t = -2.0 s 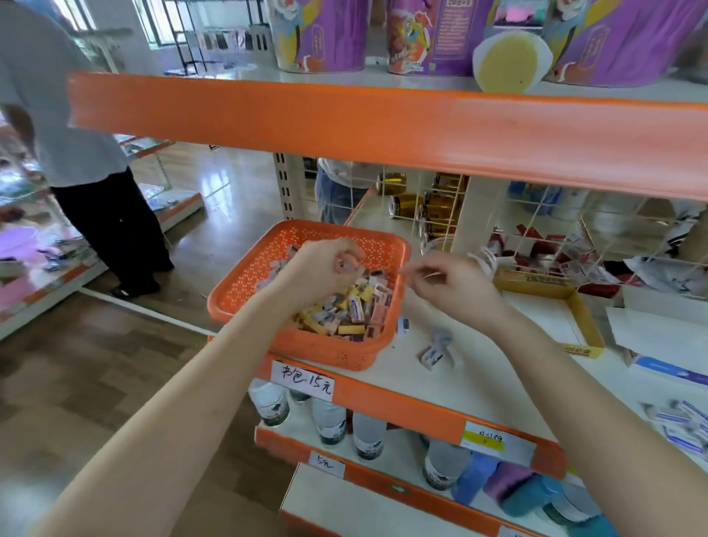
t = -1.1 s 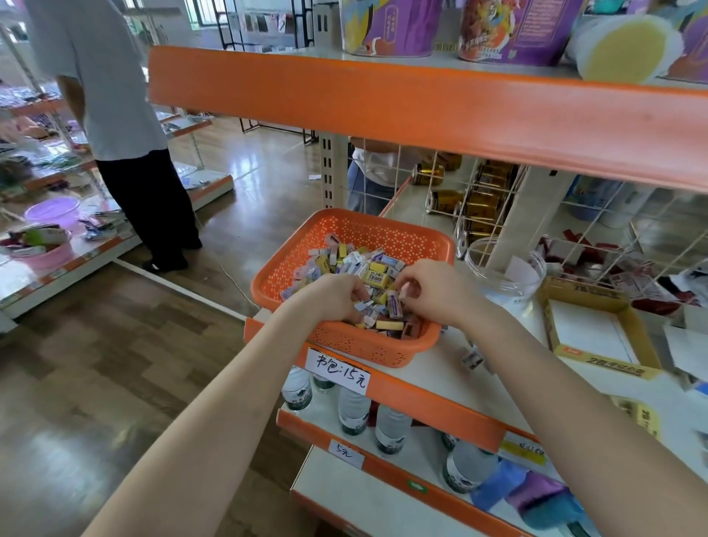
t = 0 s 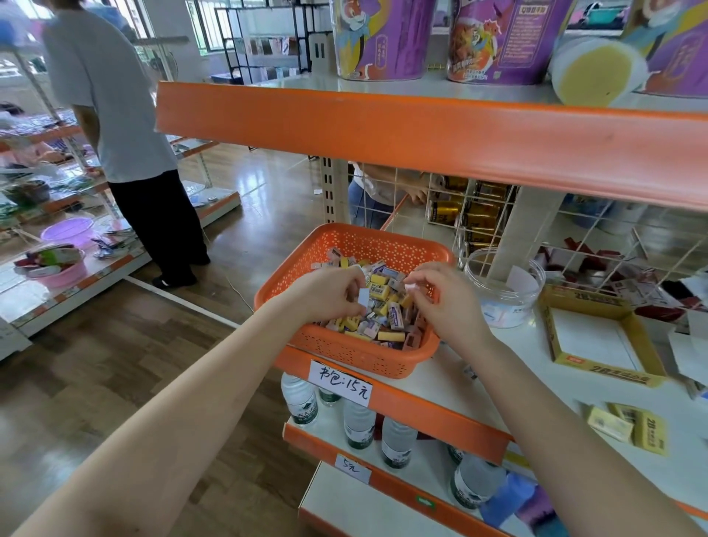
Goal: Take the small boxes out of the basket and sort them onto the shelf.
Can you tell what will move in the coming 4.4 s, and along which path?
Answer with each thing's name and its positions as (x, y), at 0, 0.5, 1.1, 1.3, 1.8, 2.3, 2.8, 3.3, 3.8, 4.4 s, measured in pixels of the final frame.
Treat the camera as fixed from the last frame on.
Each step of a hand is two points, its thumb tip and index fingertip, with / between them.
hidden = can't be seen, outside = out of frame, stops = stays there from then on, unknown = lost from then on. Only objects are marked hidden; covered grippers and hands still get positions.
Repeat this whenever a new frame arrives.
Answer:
small white box with dark label: (363, 297) (461, 301) (482, 346) stops
small pink box: (412, 288) (518, 309) hidden hidden hidden hidden hidden hidden (529, 366) (529, 366)
small blue and white box: hidden hidden hidden hidden hidden hidden hidden (353, 281) (539, 296) outside
small blue and white box: hidden hidden hidden hidden hidden hidden hidden (400, 290) (623, 326) outside
left hand: (366, 310)/(365, 286) (473, 315)/(479, 287) (488, 347)/(496, 332) (451, 295)/(462, 283) (335, 299)/(344, 292) (359, 309)/(362, 299) (363, 328)/(373, 310) (352, 291)/(363, 267) (526, 306)/(546, 288) outside
right hand: (412, 286)/(404, 281) (518, 313)/(511, 301) (516, 352)/(509, 331) (507, 326)/(493, 309) (406, 293)/(391, 281) (405, 320)/(373, 308) (404, 307)/(386, 307) (397, 301)/(396, 293) (615, 333)/(609, 321) outside

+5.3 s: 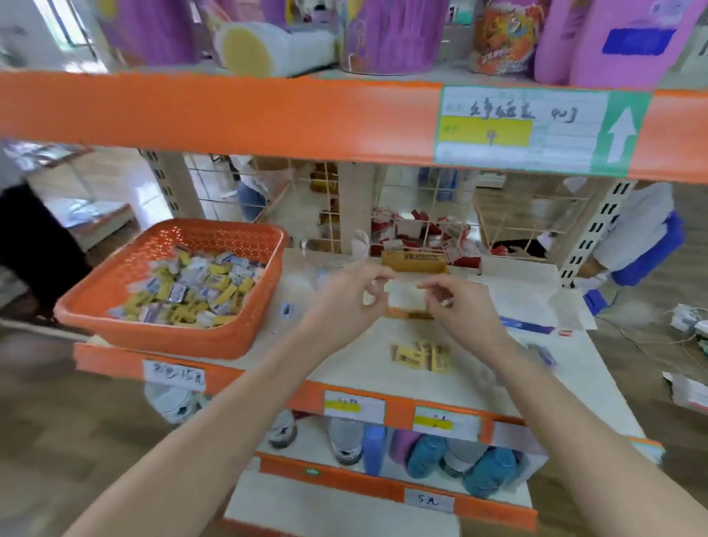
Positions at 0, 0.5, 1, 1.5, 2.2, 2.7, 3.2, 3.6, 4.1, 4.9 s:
small yellow box: hidden hidden hidden hidden (216, 235) (355, 267) (405, 336) (389, 335) stops
small yellow box: hidden hidden hidden (217, 280) (233, 251) (386, 263) (423, 344) (422, 347) stops
left hand: (384, 293)/(397, 275) (185, 282)/(198, 265) (184, 275)/(192, 260) (213, 272)/(233, 262) (204, 230)/(210, 227) (342, 252)/(344, 259) (400, 323)/(401, 324) (335, 283)/(349, 273) (172, 273)/(185, 268) (223, 296)/(215, 292)
right hand: (427, 296)/(415, 286) (253, 268)/(242, 262) (221, 290)/(225, 281) (213, 292)/(230, 281) (234, 260)/(237, 243) (390, 277)/(404, 260) (431, 349)/(439, 337) (371, 280)/(372, 276) (220, 266)/(213, 256) (246, 275)/(235, 280)

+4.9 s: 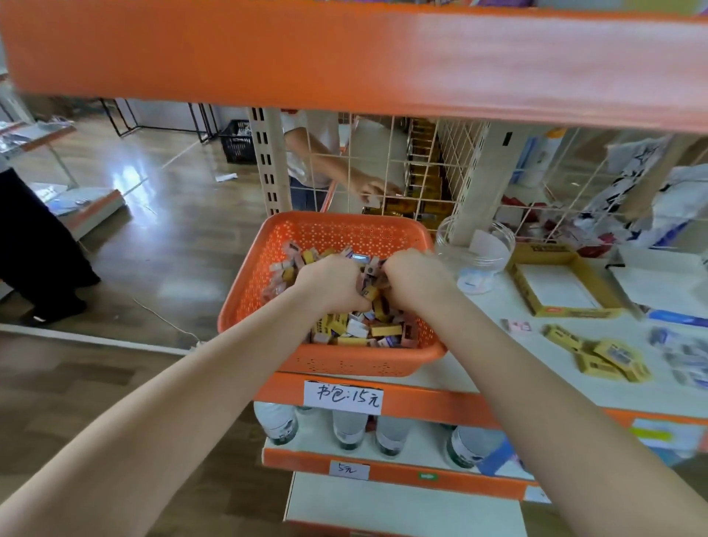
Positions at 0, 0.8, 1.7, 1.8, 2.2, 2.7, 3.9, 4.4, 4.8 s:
small yellow box: hidden (516, 266) (563, 365) stops
small yellow box: hidden (562, 266) (584, 324) stops
small blue and white box: hidden hidden hidden hidden hidden hidden hidden (336, 262) (413, 229)
small blue and white box: hidden hidden hidden hidden hidden hidden hidden (383, 238) (485, 249)
left hand: (367, 302)/(350, 297) (509, 278)/(509, 255) (569, 316)/(588, 301) (542, 294)/(562, 278) (374, 263)/(384, 246) (336, 292)/(344, 264) (337, 295)/(346, 263) (336, 258)/(336, 256) (413, 226)/(405, 222)
right hand: (397, 278)/(396, 285) (573, 279)/(576, 248) (625, 306)/(603, 274) (598, 286)/(577, 258) (443, 256)/(429, 237) (378, 270)/(364, 262) (364, 292)/(366, 280) (388, 235)/(394, 242) (490, 251)/(490, 246)

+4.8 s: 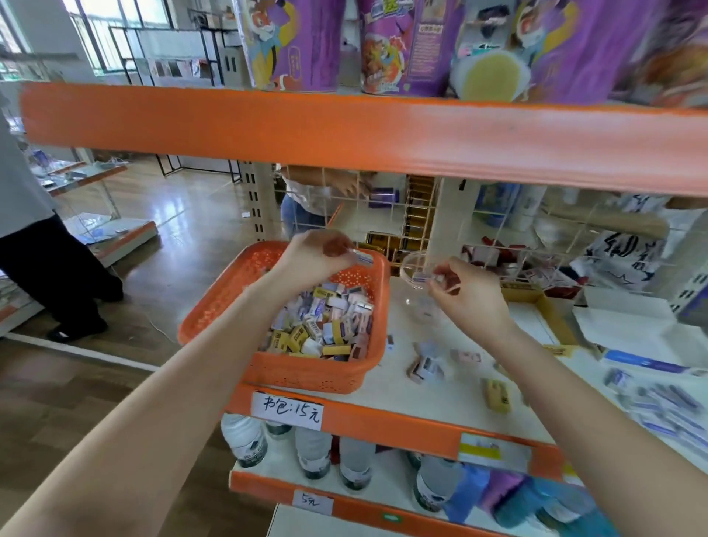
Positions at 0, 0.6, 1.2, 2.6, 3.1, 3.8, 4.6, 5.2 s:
small blue and white box: (361, 257) (580, 347) (654, 410) hidden hidden hidden hidden hidden
small blue and white box: (428, 278) (659, 358) (697, 425) hidden hidden hidden hidden hidden
small white box: hidden hidden hidden hidden (292, 287) (288, 276) (286, 274) (376, 269)
small white box: hidden hidden hidden hidden hidden (313, 297) (305, 298) (417, 282)
left hand: (359, 253)/(355, 250) (582, 345)/(579, 340) (642, 407)/(644, 392) (264, 306)/(272, 298) (288, 288)/(299, 273) (286, 268)/(290, 264) (286, 265)/(290, 261) (380, 259)/(382, 254)
right hand: (432, 279)/(432, 275) (655, 362)/(657, 356) (691, 427)/(705, 428) (311, 283)/(301, 273) (315, 299)/(299, 281) (307, 302)/(298, 286) (288, 312)/(296, 301) (404, 289)/(406, 281)

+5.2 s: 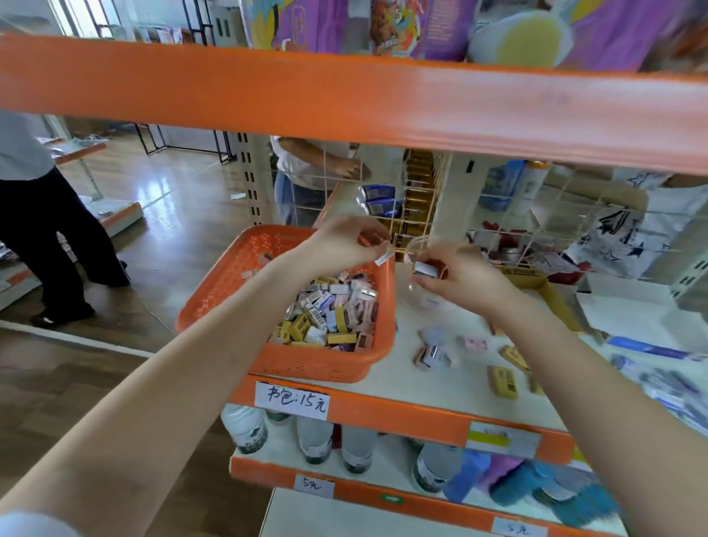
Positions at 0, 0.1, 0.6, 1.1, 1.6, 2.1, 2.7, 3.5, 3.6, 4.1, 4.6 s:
small white box: (384, 256) (415, 264) (435, 336) hidden hidden hidden hidden hidden hidden hidden hidden
small white box: (426, 269) (450, 281) (458, 333) hidden hidden hidden hidden hidden hidden hidden hidden
small clear-wrapped pale blue box: hidden hidden hidden hidden hidden (283, 289) (266, 246) (257, 242) (253, 240) (246, 236) (244, 236)
left hand: (388, 245)/(389, 240) (418, 254)/(422, 246) (434, 320)/(450, 313) (340, 264)/(351, 253) (273, 315)/(286, 292) (277, 302)/(280, 280) (267, 257)/(260, 234) (259, 251)/(250, 231) (256, 248)/(248, 230) (246, 243)/(238, 224) (244, 242)/(237, 226)
right hand: (413, 276)/(415, 268) (437, 288)/(439, 283) (464, 328)/(454, 316) (379, 275)/(369, 270) (307, 307)/(294, 286) (307, 313)/(299, 299) (310, 308)/(288, 287) (287, 285)/(283, 276) (288, 270)/(283, 264) (282, 272)/(274, 268) (262, 312)/(238, 307)

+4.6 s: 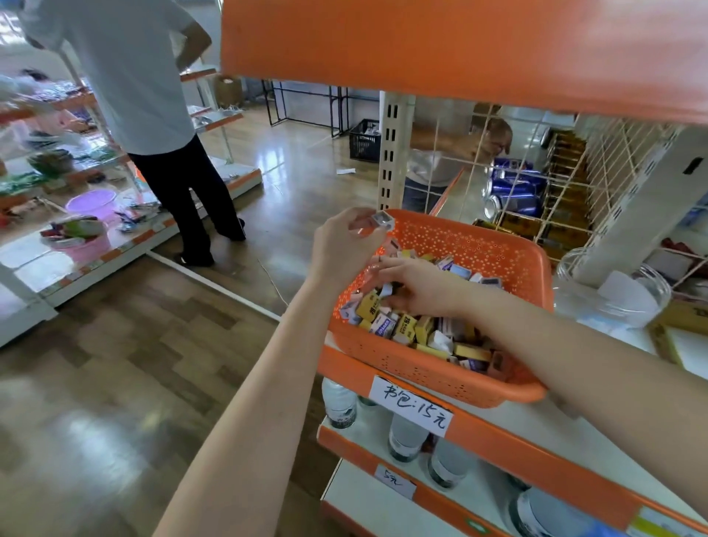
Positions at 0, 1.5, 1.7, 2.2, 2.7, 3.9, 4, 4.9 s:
small clear-wrapped pale blue box: (383, 220) (562, 380) (562, 380) hidden hidden hidden hidden hidden
small white and gray box: (386, 290) (677, 415) (677, 415) hidden hidden hidden hidden hidden
left hand: (385, 227)/(378, 209) (596, 313)/(613, 300) (494, 251)/(504, 246) (336, 252)/(362, 242) (306, 253)/(333, 243) unknown
right hand: (384, 302)/(362, 291) (643, 354)/(627, 323) (578, 291)/(566, 272) (391, 280)/(372, 259) (363, 286)/(368, 249) (450, 301)/(440, 303) (452, 289)/(442, 292) (456, 271)/(442, 267)

